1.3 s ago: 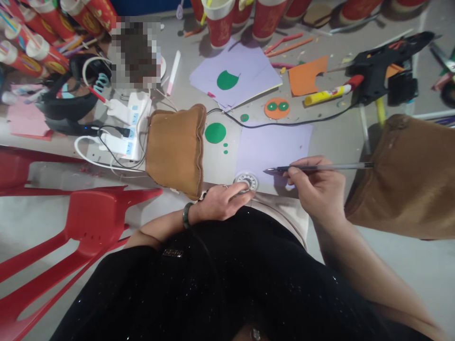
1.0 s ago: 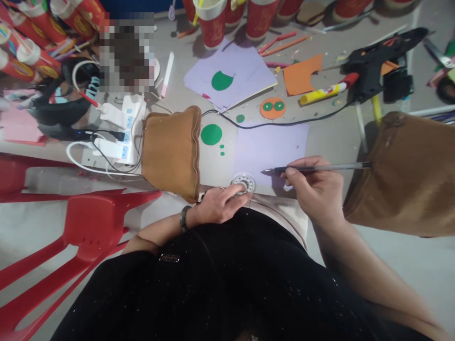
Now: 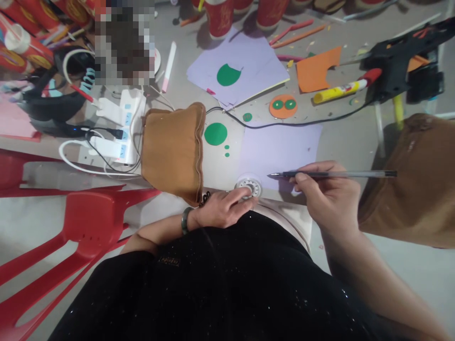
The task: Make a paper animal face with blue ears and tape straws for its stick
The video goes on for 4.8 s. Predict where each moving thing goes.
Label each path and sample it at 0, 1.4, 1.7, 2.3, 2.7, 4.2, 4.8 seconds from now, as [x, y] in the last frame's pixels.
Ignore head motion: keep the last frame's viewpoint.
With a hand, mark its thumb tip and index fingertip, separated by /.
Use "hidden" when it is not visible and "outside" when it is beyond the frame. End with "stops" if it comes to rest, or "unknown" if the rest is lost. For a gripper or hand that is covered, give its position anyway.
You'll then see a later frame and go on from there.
clear ballpoint pen: [332, 174] [265, 151] [251, 155] [247, 154] [253, 150] [369, 163] [398, 139]
left hand: [244, 204]/[255, 198] [244, 204]/[257, 198] [243, 204]/[257, 198] [245, 203]/[256, 197] [245, 203]/[256, 198] [243, 211]/[250, 208] [189, 86]/[199, 83]
right hand: [293, 173]/[298, 174] [247, 168]/[247, 170] [241, 171]/[241, 173] [240, 169]/[240, 172] [243, 167]/[242, 169] [312, 168]/[321, 168] [391, 144]/[388, 147]

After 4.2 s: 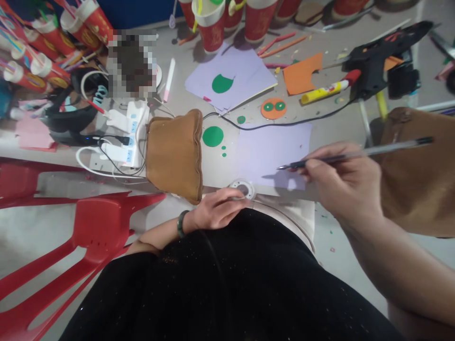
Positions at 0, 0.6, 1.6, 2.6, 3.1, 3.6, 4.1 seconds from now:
clear ballpoint pen: [353, 154] [385, 133] [355, 115] stops
small white tape roll: [242, 190] hidden [193, 105] stops
lavender paper sheet: [274, 156] [274, 156] [269, 162] [294, 197] [292, 180] hidden hidden
left hand: [240, 205]/[246, 202] [186, 95]/[195, 92] unknown
right hand: [301, 161]/[309, 161] [374, 136]/[371, 139] [282, 179]/[282, 161] [322, 207]/[308, 206] [320, 176]/[305, 169] outside/[454, 105] outside

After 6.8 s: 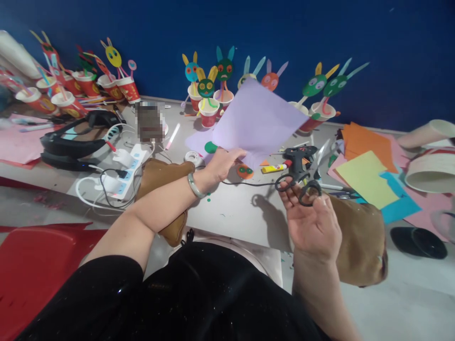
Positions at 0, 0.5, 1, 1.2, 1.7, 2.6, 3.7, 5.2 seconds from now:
lavender paper sheet: [257, 123] [270, 114] [282, 123] [281, 122] [281, 123] [283, 126] [252, 142] [257, 142]
black-handled scissors: [307, 177] [275, 184] [248, 177] [246, 176] [281, 171] [309, 159] [261, 179] hidden
left hand: [248, 151]/[242, 154] [248, 144]/[241, 147] [261, 151]/[251, 156] [258, 149]/[251, 151] unknown
right hand: [316, 195]/[309, 204] [285, 201]/[284, 204] [257, 182]/[253, 184] [245, 181]/[244, 181] [261, 180]/[266, 183] [284, 147]/[292, 152] [253, 186]/[257, 197] unknown

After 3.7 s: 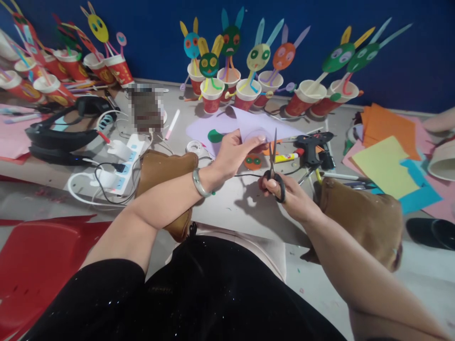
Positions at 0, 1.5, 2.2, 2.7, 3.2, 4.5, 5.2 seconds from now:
lavender paper sheet: [263, 128] [270, 128] [266, 132] [270, 133] [270, 132] [274, 135] [276, 138]
black-handled scissors: [273, 170] hidden [281, 167] [281, 166] [283, 167] [288, 171] [291, 171]
left hand: [271, 131]/[260, 135] [277, 136]/[263, 139] [278, 140]/[265, 137] [278, 140]/[265, 136] [278, 140]/[265, 138] [284, 145]/[269, 141] [285, 151]/[272, 142]

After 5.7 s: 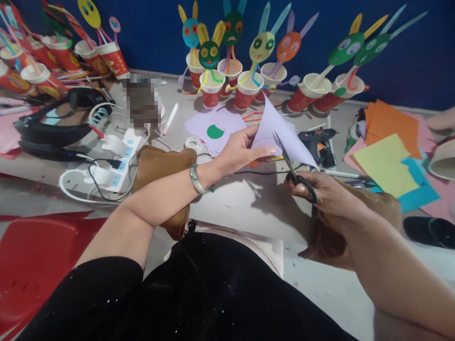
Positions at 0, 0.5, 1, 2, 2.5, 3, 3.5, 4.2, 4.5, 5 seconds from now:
lavender paper sheet: [281, 134] [279, 134] [282, 135] [273, 128] [260, 129] [271, 139] [269, 148] [278, 131] [277, 133] [282, 134]
black-handled scissors: [292, 170] [286, 168] [290, 170] [280, 167] [291, 187] [289, 183] [290, 184] [287, 178] [288, 179] [289, 181]
left hand: [288, 147]/[275, 137] [287, 146]/[273, 140] [285, 151]/[275, 139] [283, 139]/[269, 139] [261, 130]/[257, 133] [267, 134]/[262, 137] [269, 136]/[261, 140] [271, 141]/[264, 143] stops
right hand: [286, 187]/[296, 192] [285, 185]/[290, 191] [286, 187]/[293, 191] [274, 176]/[277, 186] [291, 204]/[291, 209] [295, 198]/[293, 207] [298, 200]/[291, 210] [297, 191]/[283, 203] [297, 192]/[286, 204] [296, 195]/[289, 206]

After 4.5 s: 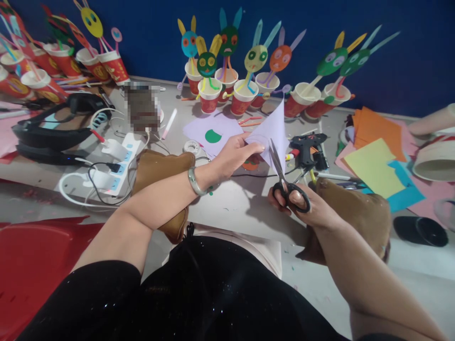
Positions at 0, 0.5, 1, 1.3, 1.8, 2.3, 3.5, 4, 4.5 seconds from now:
lavender paper sheet: [272, 137] [277, 139] [276, 138] [271, 140] [265, 151] [272, 157] [273, 152] [279, 153] [274, 155]
black-handled scissors: [283, 181] [285, 183] [284, 183] [285, 184] [301, 189] [294, 191] [283, 186] [285, 188] [286, 188]
left hand: [265, 146]/[261, 147] [267, 148]/[262, 148] [267, 148]/[264, 148] [270, 149]/[264, 148] [264, 150]/[259, 152] [265, 151]/[258, 154] [267, 154]/[263, 156] [268, 156]/[266, 157] [268, 157]/[266, 159]
right hand: [292, 194]/[282, 205] [292, 196]/[285, 208] [287, 194]/[285, 206] [290, 198]/[285, 210] [313, 205]/[310, 217] [308, 204]/[302, 216] [298, 199]/[286, 212] [299, 201]/[289, 214] [300, 202]/[291, 215]

